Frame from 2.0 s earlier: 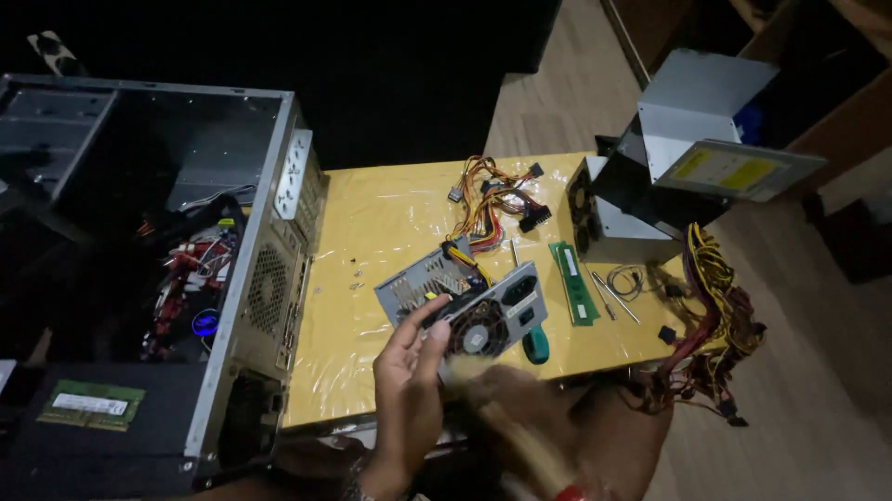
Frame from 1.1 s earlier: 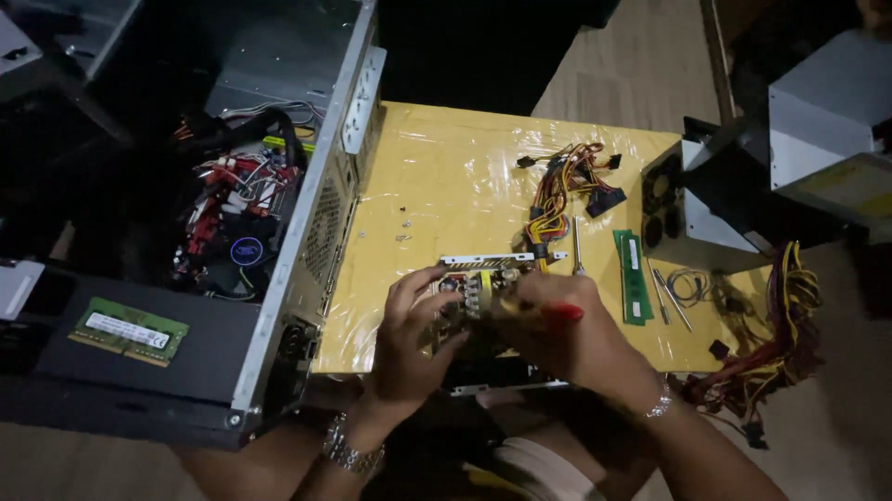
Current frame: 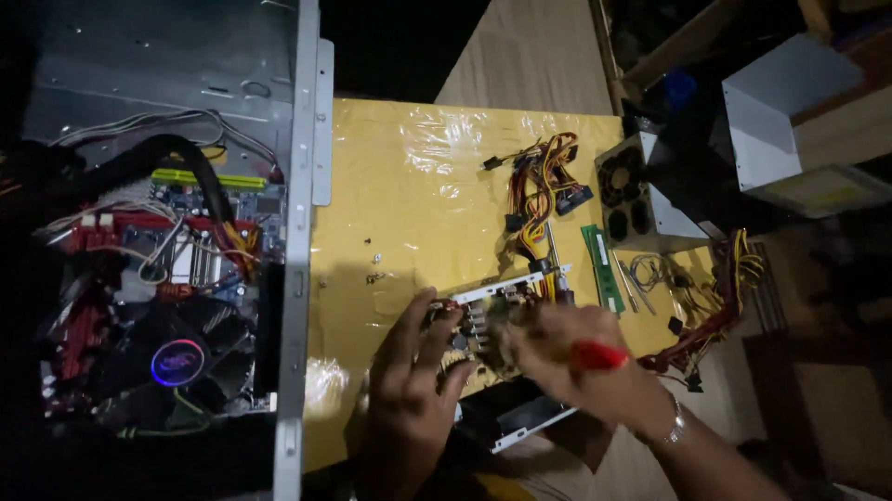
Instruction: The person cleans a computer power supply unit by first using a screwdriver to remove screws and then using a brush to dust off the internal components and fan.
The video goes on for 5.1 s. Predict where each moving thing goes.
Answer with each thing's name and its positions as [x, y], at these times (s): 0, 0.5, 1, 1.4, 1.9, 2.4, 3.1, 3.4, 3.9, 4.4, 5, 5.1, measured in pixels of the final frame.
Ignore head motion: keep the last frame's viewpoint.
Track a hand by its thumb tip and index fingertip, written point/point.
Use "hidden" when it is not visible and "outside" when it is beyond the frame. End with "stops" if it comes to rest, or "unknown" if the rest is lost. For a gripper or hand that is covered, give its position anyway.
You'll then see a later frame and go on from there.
open power supply unit with cables: [499, 355] [499, 350] [500, 358] [506, 357] [527, 363] [518, 354] [484, 325] [493, 330] [497, 324] [461, 311] [461, 314] [470, 320]
wooden paintbrush with red tip: [551, 348] [547, 358] [544, 374] [532, 376] [649, 366] [630, 392] [619, 397] [585, 376] [559, 356] [584, 400] [558, 383] [568, 384]
left hand: [469, 369]/[454, 315] [450, 352]/[456, 311] [421, 352]/[455, 323] [420, 369]/[456, 319] [488, 499]/[478, 469] [511, 442]/[524, 431] [456, 365]/[421, 336] [479, 375]/[415, 317] [480, 374]/[418, 315] [432, 355]/[344, 319] [437, 358]/[356, 318] [442, 359]/[374, 314]
right hand: [505, 331]/[517, 345] [507, 348]/[517, 350] [491, 378]/[509, 378] [507, 404]/[497, 385] [621, 356]/[622, 349] [635, 390]/[623, 380] [608, 400]/[584, 384] [566, 407]/[550, 382] [547, 384]/[538, 378] [563, 410]/[564, 400] [545, 386]/[546, 388] [535, 381]/[536, 383]

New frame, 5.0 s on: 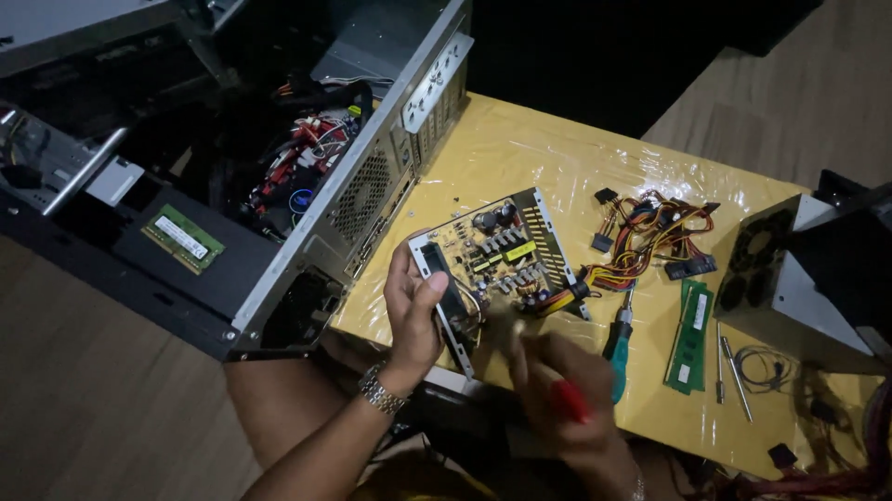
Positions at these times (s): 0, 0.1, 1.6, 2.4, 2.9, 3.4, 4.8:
open power supply unit with cables: [491, 273] [492, 277] [490, 277] [483, 276] [505, 274] [505, 275] [499, 292]
wooden paintbrush with red tip: [537, 362] [555, 378] [512, 344] [590, 300] [530, 320] [518, 327] [560, 382]
left hand: [441, 279]/[412, 237] [441, 277]/[421, 236] [453, 307]/[421, 239] [463, 326]/[426, 243] [478, 345]/[438, 253] [471, 354]/[433, 249] [475, 330]/[423, 253]
right hand: [521, 354]/[525, 362] [521, 353]/[526, 362] [495, 336]/[499, 347] [554, 268]/[568, 289] [490, 326]/[507, 330] [488, 346]/[499, 350] [549, 358]/[548, 362]

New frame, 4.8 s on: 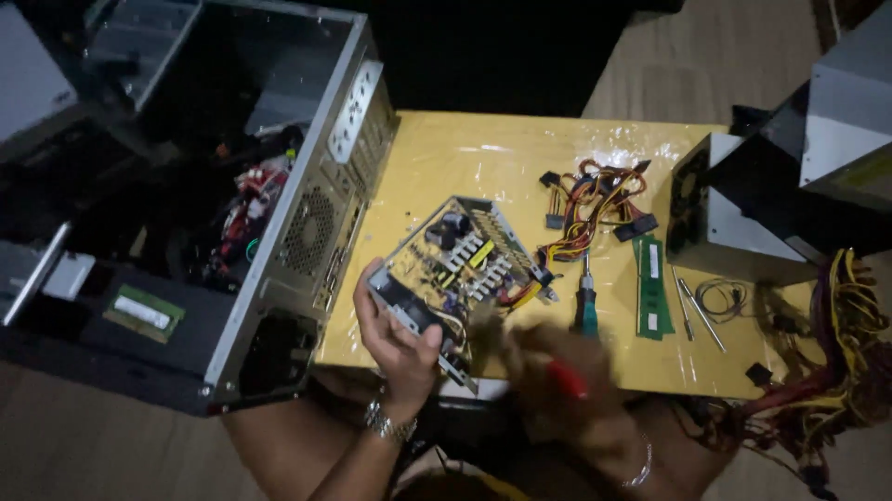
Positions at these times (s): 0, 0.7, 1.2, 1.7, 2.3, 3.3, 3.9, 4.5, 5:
open power supply unit with cables: [453, 283] [456, 280] [460, 283] [467, 294] [466, 295] [441, 291] [423, 280] [453, 303] [479, 303]
wooden paintbrush with red tip: [527, 351] [531, 324] [567, 317] [583, 288] [558, 314] [554, 320] [711, 339] [679, 355] [636, 337]
left hand: [435, 322]/[376, 264] [470, 355]/[383, 293] [472, 359]/[385, 294] [499, 375]/[399, 306] [509, 377]/[399, 314] [482, 362]/[393, 287] [422, 331]/[360, 274] [401, 349]/[359, 303] [433, 364]/[398, 319]
right hand: [511, 331]/[514, 336] [513, 307]/[521, 320] [536, 300]/[540, 314] [539, 279]/[556, 314] [530, 291]/[538, 316] [514, 318]/[533, 295] [668, 311]/[682, 314] [678, 375]/[687, 340] [633, 349]/[638, 325]

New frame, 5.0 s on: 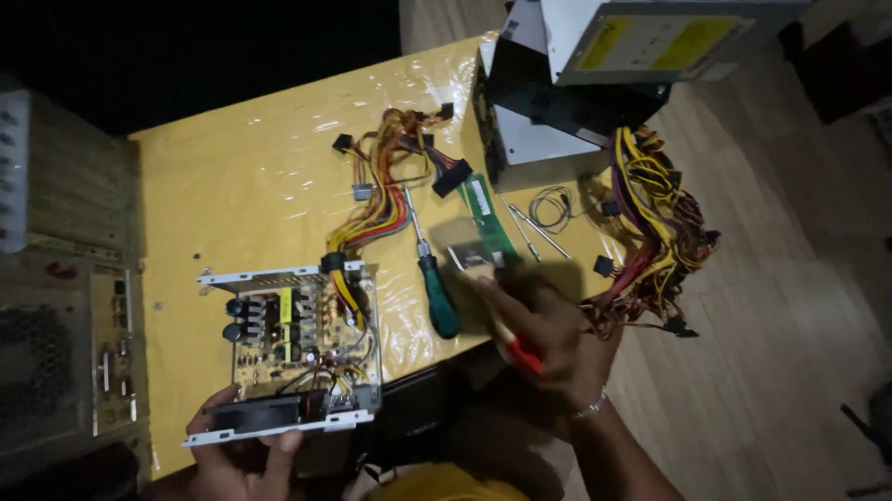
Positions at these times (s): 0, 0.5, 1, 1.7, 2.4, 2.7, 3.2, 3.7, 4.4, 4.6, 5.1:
open power supply unit with cables: [293, 355] [304, 332] [293, 329] [274, 347] [294, 332] [286, 337] [293, 432] stops
wooden paintbrush with red tip: [491, 295] [455, 264] stops
grey metal power supply cover: [655, 35] [655, 35] [655, 35] [655, 35] [655, 35] [655, 35] outside outside [301, 418] [275, 310] [287, 304]
left hand: [294, 426]/[236, 395] [311, 406]/[251, 380] [306, 397]/[248, 372] [291, 422]/[257, 391] [301, 413]/[262, 384] [295, 409]/[259, 383] [251, 465]/[208, 437] outside outside/[91, 349] [40, 323]/[120, 263] [129, 285]/[172, 256]
right hand: [490, 310]/[483, 287] [578, 296]/[546, 272] [531, 307]/[538, 291] [501, 298]/[488, 290] [524, 297]/[501, 284] [515, 278]/[508, 273] [679, 38]/outside outside/[479, 461] [373, 403]/[338, 286] [356, 306]/[323, 224] [358, 286]/[336, 228]

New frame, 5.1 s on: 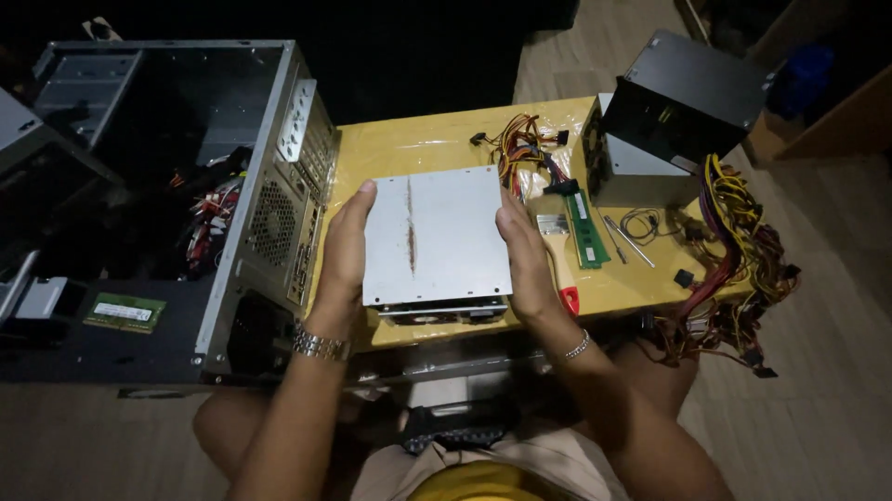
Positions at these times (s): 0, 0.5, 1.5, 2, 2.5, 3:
grey metal power supply cover: [435, 238] [438, 249] [439, 260] [441, 252] [426, 175] [390, 155]
left hand: [371, 180]/[376, 185] [381, 201]/[393, 200] [385, 209]/[395, 207] [370, 195]/[384, 195] [276, 130]/[290, 127] [172, 146]/[197, 160]
right hand: [506, 215]/[491, 181] [503, 239]/[497, 204] [492, 251]/[501, 215] [501, 237]/[507, 196] [549, 137]/[510, 85] [581, 187]/[572, 104]

